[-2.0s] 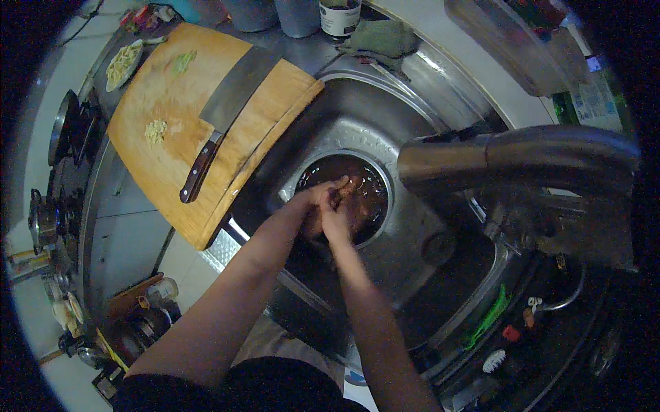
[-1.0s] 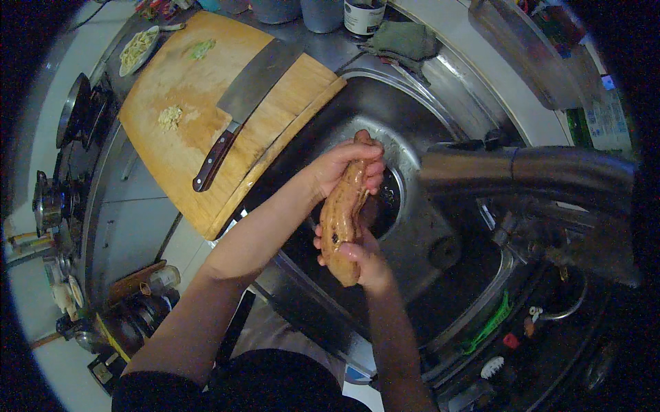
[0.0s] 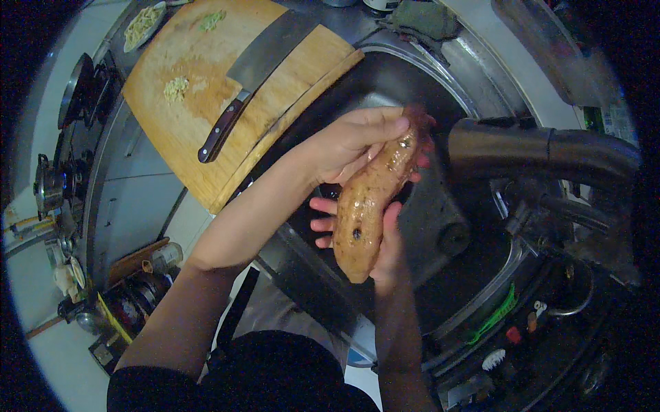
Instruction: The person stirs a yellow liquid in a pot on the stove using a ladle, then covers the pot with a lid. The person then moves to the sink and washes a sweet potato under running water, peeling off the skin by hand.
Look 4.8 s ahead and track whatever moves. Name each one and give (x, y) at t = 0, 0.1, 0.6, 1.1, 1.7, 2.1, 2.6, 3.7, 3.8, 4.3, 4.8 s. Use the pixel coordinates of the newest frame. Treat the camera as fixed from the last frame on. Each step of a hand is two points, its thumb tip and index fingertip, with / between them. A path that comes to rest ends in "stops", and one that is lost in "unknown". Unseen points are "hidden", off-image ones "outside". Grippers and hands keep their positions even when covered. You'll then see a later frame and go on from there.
large ridged sweet potato: (369, 196) (368, 189) (358, 191) (374, 201) (337, 185) (338, 185) (348, 176) (332, 199) (327, 197) (334, 199) (344, 201)
left hand: (403, 106)/(422, 129) (407, 111)/(420, 130) (390, 101)/(407, 125) (398, 158)/(422, 140) (356, 164)/(348, 163) (356, 164)/(356, 159) (380, 138)/(375, 153) (351, 180)/(344, 170) (345, 172)/(332, 169) (342, 154)/(353, 165) (344, 149)/(351, 164)
right hand: (394, 202)/(342, 186) (371, 205)/(353, 184) (347, 236)/(359, 192) (365, 254)/(352, 201) (329, 188)/(334, 184) (329, 179)/(342, 172) (344, 197)/(352, 180) (359, 155)/(347, 161) (351, 152)/(343, 157) (345, 153)/(346, 156) (351, 156)/(349, 157)

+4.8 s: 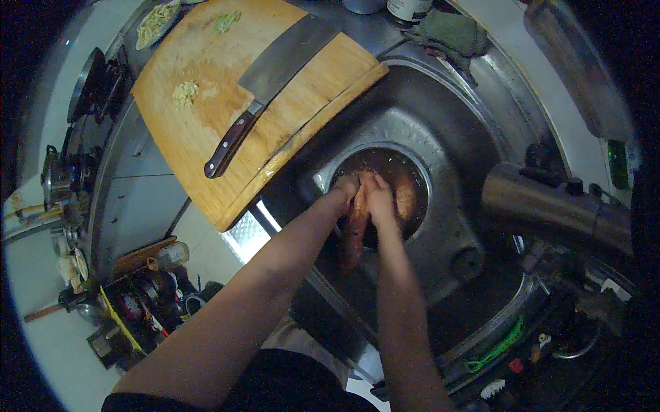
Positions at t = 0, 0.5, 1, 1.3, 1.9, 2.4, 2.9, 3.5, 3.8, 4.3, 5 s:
large ridged sweet potato: (357, 219) (359, 216) (364, 217) (364, 218) (379, 230) (361, 221) (357, 218) (361, 219) (353, 217) (367, 222) (358, 218)
left hand: (360, 165)/(367, 180) (363, 169)/(374, 183) (368, 169)/(382, 179) (364, 174)/(371, 183) (386, 190)/(389, 195) (360, 178)/(362, 184) (365, 181)/(359, 181) (373, 174)/(371, 185) (361, 172)/(360, 183) (374, 177)/(381, 186) (363, 173)/(367, 181)
right hand: (367, 173)/(365, 173) (375, 167)/(370, 172) (372, 170)/(374, 170) (367, 181)/(374, 173) (391, 185)/(391, 201) (362, 214)/(371, 203) (369, 170)/(365, 192) (368, 181)/(376, 195) (354, 197)/(360, 196) (368, 185)/(385, 190) (357, 174)/(365, 189)

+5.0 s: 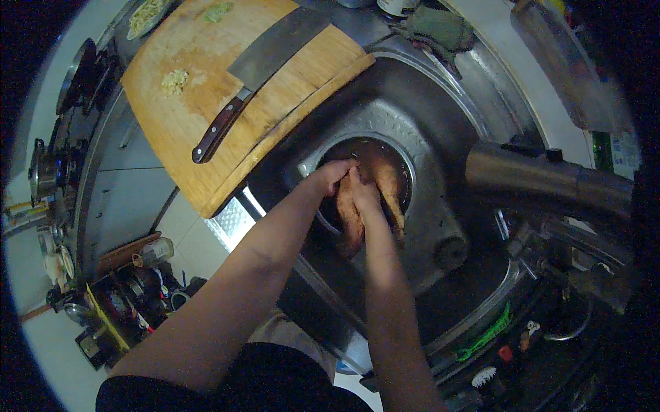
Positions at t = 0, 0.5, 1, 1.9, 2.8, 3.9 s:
large ridged sweet potato: (350, 210) (371, 195) (370, 192) (379, 204) (366, 214) (376, 220)
left hand: (356, 167)/(359, 175) (391, 123)/(417, 136) (401, 112)/(436, 134) (436, 142)/(446, 150) (423, 126)/(441, 150) (388, 220)/(418, 193)
right hand: (351, 166)/(358, 182) (371, 212)/(399, 171) (362, 200)/(406, 169) (356, 209)/(402, 175) (349, 279)/(396, 181) (335, 249)/(400, 211)

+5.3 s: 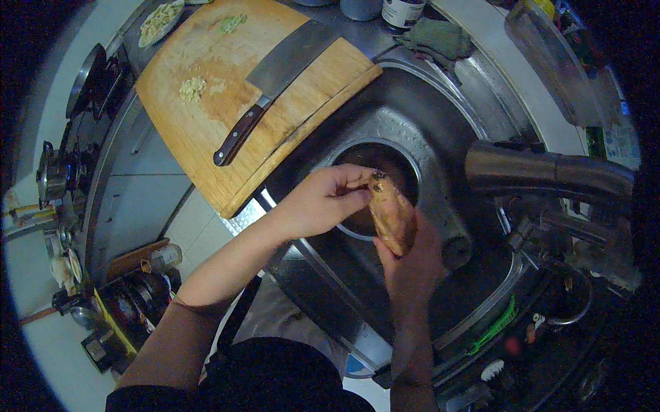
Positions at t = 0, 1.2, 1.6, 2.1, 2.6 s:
large ridged sweet potato: (392, 214) (393, 210) (387, 207) (385, 206) (377, 205)
left hand: (372, 195)/(384, 186) (369, 184)/(369, 175) (361, 178)/(358, 176) (378, 182)/(378, 170) (380, 176)/(385, 180)
right hand: (380, 241)/(418, 210) (383, 241)/(419, 211) (380, 244)/(415, 207) (371, 237)/(406, 206) (362, 237)/(396, 208)

